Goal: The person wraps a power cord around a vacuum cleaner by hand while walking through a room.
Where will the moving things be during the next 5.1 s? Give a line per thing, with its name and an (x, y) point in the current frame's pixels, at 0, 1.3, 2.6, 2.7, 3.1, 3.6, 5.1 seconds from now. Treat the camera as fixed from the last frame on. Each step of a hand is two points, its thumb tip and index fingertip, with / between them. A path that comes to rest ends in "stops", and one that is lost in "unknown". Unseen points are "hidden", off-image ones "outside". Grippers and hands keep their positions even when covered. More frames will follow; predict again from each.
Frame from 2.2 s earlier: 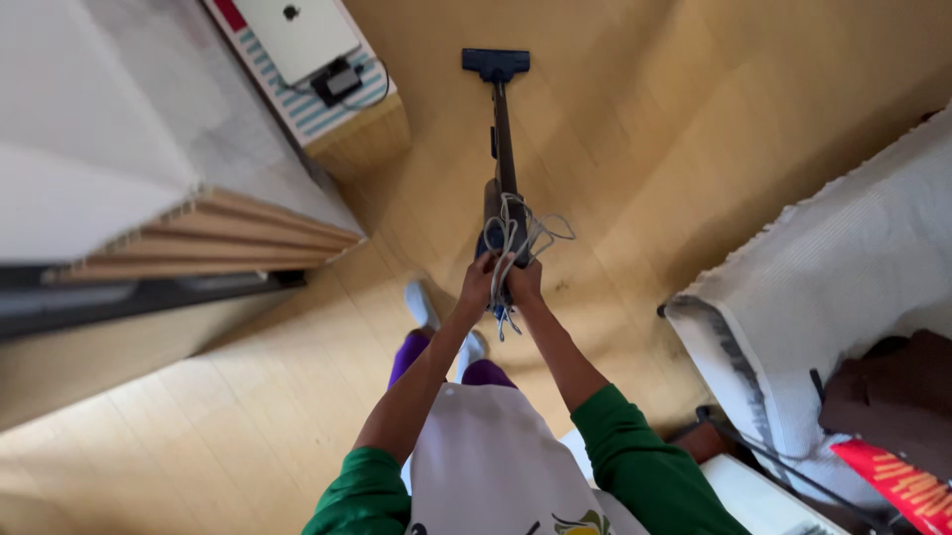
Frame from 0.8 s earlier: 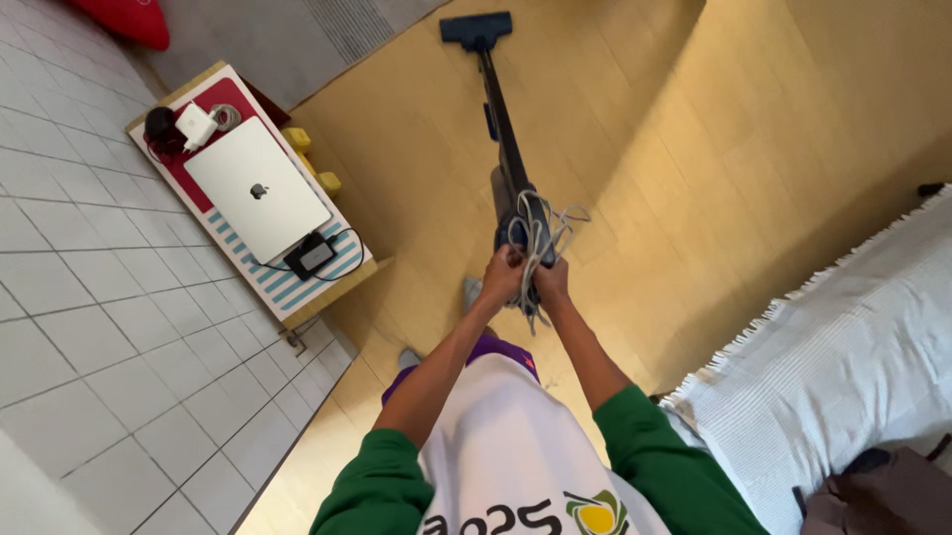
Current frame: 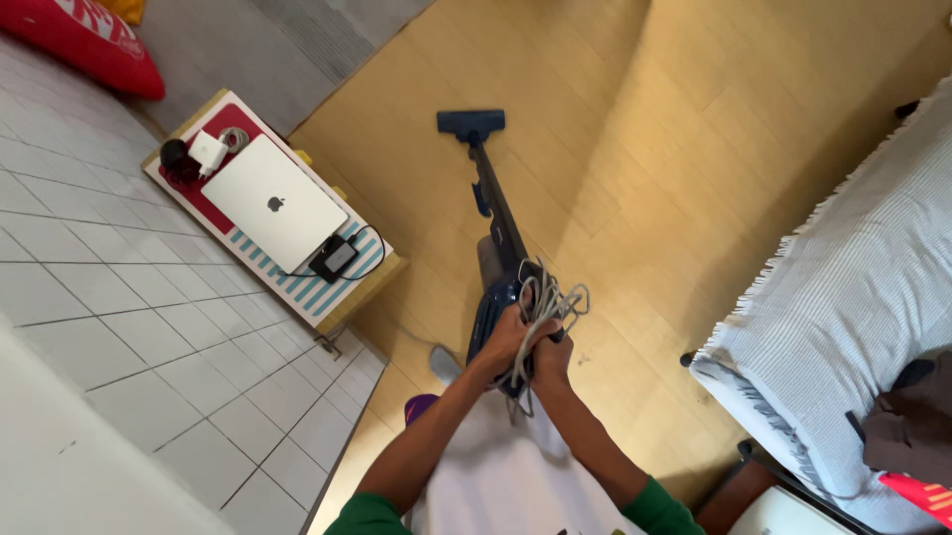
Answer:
dark blue stick vacuum cleaner with gray cord: (506, 253) (534, 204) (540, 34) (548, 27) (555, 85) (526, 208) (541, 59)
left hand: (557, 322)/(551, 307) (579, 285)/(572, 279) (560, 85)/(534, 72) (570, 90)/(545, 73) (579, 155)/(562, 143) (564, 285)/(547, 249) (553, 101)/(552, 109)
right hand: (541, 317)/(536, 312) (559, 274)/(552, 277) (532, 108)/(532, 115) (541, 101)/(540, 107) (550, 163)/(554, 164) (534, 283)/(532, 282) (525, 127)/(530, 127)

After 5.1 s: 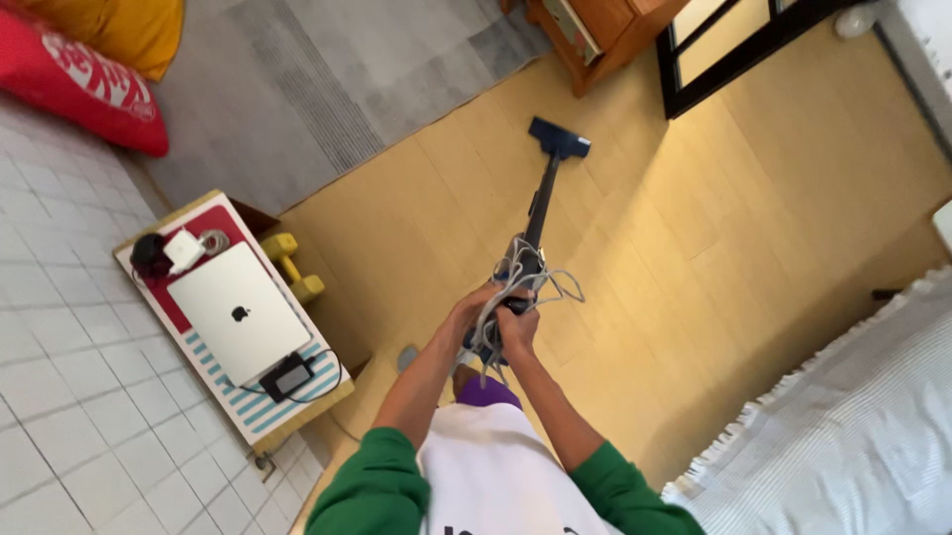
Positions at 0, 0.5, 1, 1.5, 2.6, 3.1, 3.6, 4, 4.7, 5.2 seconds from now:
dark blue stick vacuum cleaner with gray cord: (527, 247) (455, 286) (417, 244) (451, 198) (372, 77) outside outside outside (349, 40) (425, 141)
left hand: (529, 294)/(528, 295) (492, 337)/(490, 342) (470, 293)/(468, 299) (509, 251)/(508, 256) (426, 119)/(436, 121) (375, 49)/(373, 64) outside outside (404, 87)/(399, 103) (482, 186)/(481, 185)
right hand: (498, 306)/(505, 302) (466, 355)/(469, 359) (445, 316)/(452, 310) (489, 272)/(494, 265) (419, 146)/(426, 143) (361, 68)/(365, 67) outside outside (389, 109)/(395, 113) (473, 212)/(474, 212)

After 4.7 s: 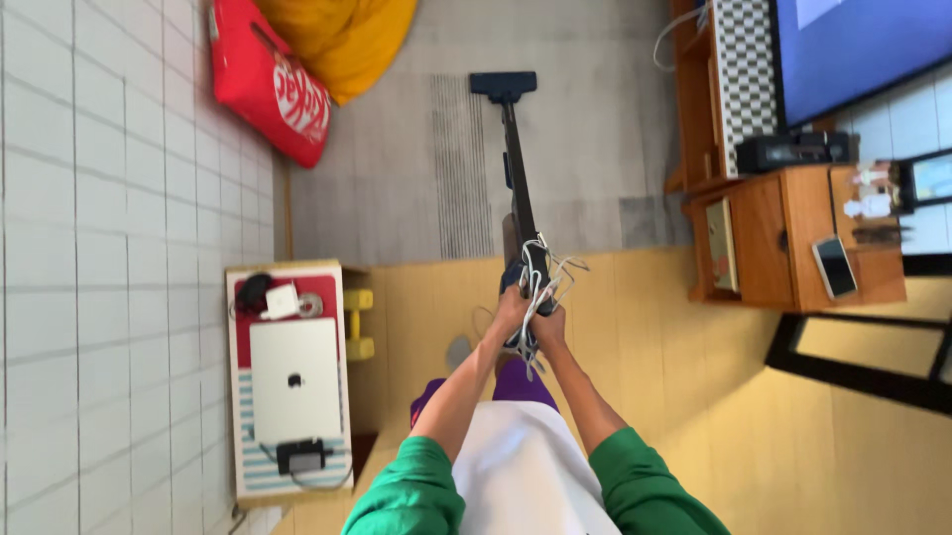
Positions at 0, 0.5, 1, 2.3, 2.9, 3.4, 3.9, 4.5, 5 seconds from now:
dark blue stick vacuum cleaner with gray cord: (522, 223) (540, 343) (567, 437) (549, 295) (488, 167) (485, 119) (526, 236) (608, 342) (674, 399)
left hand: (548, 292)/(535, 291) (569, 412)/(568, 404) (613, 510)/(608, 499) (583, 335)/(583, 345) (514, 218)/(511, 220) (515, 165)/(517, 171) (566, 282)/(562, 281) (658, 382)/(653, 380) (732, 437)/(725, 431)
right hand: (524, 301)/(527, 301) (548, 433)/(549, 431) outside/(596, 533) (570, 355)/(569, 353) (496, 238)/(499, 242) (503, 187)/(504, 192) (555, 306)/(552, 305) (653, 410)/(649, 407) (732, 469)/(724, 460)

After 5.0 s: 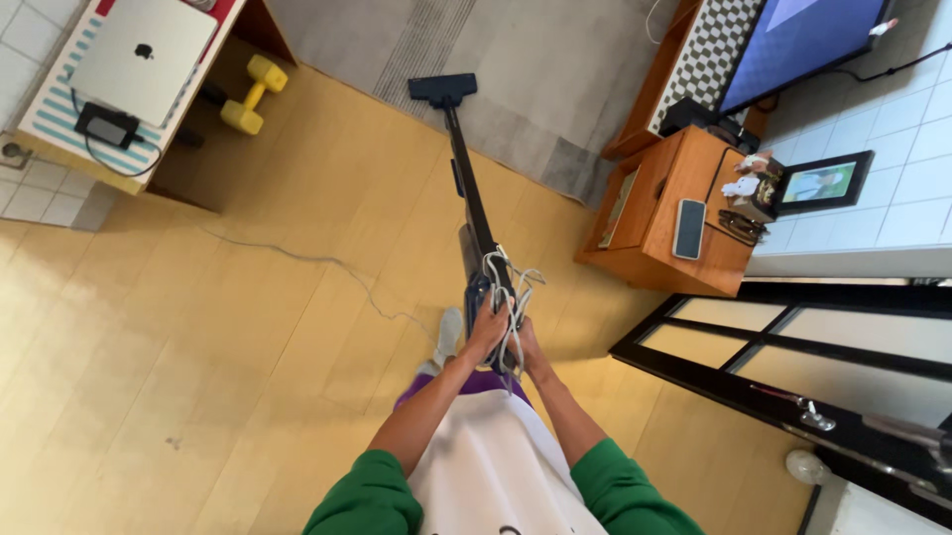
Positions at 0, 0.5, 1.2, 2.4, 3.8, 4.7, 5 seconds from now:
dark blue stick vacuum cleaner with gray cord: (479, 235) (498, 266) (510, 177) outside (478, 205) (460, 114) (430, 49)
left hand: (512, 296)/(510, 293) (538, 321)/(536, 315) (554, 221)/(552, 225) (470, 16)/(467, 29) (522, 258)/(523, 260) (510, 152)/(507, 153) (475, 90)/(475, 95)
right hand: (495, 321)/(495, 317) (522, 349)/(525, 346) (540, 246)/(540, 242) (459, 43)/(463, 50) (510, 284)/(512, 284) (501, 176)/(501, 177) (466, 117)/(472, 113)

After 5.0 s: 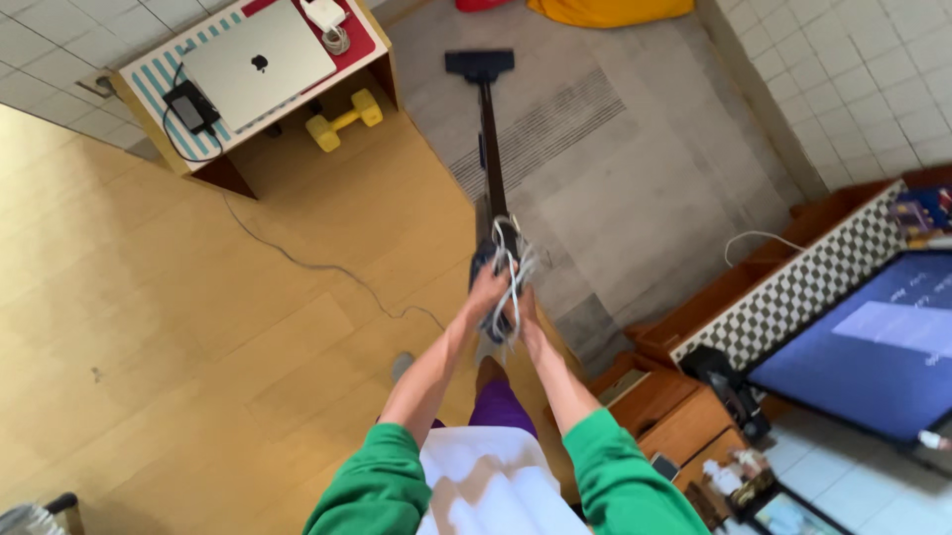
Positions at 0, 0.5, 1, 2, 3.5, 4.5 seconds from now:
dark blue stick vacuum cleaner with gray cord: (495, 208) (518, 155) (506, 270) (561, 288) (532, 298) (452, 245)
left hand: (515, 266)/(514, 266) (543, 213)/(538, 209) (535, 336)/(533, 331) (605, 358)/(591, 342) (582, 368)/(550, 342) (472, 314)/(469, 297)
right hand: (493, 285)/(503, 280) (528, 237)/(529, 236) (516, 355)/(520, 350) (599, 376)/(597, 373) (582, 407)/(574, 399) (452, 325)/(451, 325)

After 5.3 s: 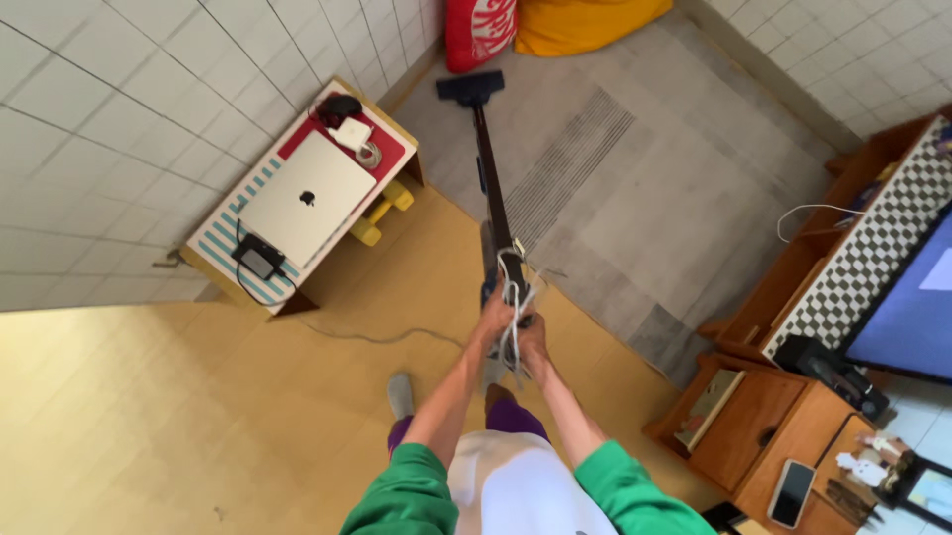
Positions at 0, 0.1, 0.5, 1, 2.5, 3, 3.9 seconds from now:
dark blue stick vacuum cleaner with gray cord: (500, 230) (496, 247) (468, 326) (463, 423) (496, 181) (542, 114) (465, 261)
left hand: (533, 310)/(505, 264) (530, 324)/(502, 277) (494, 420)/(466, 359) outside/(458, 459) (497, 263)/(484, 213) (549, 187)/(527, 145) (466, 358)/(454, 296)
right hand: (501, 314)/(507, 313) (498, 332)/(506, 330) (460, 421)/(467, 419) (453, 530)/(458, 529) (470, 257)/(473, 261) (521, 183)/(526, 190) (436, 348)/(439, 351)

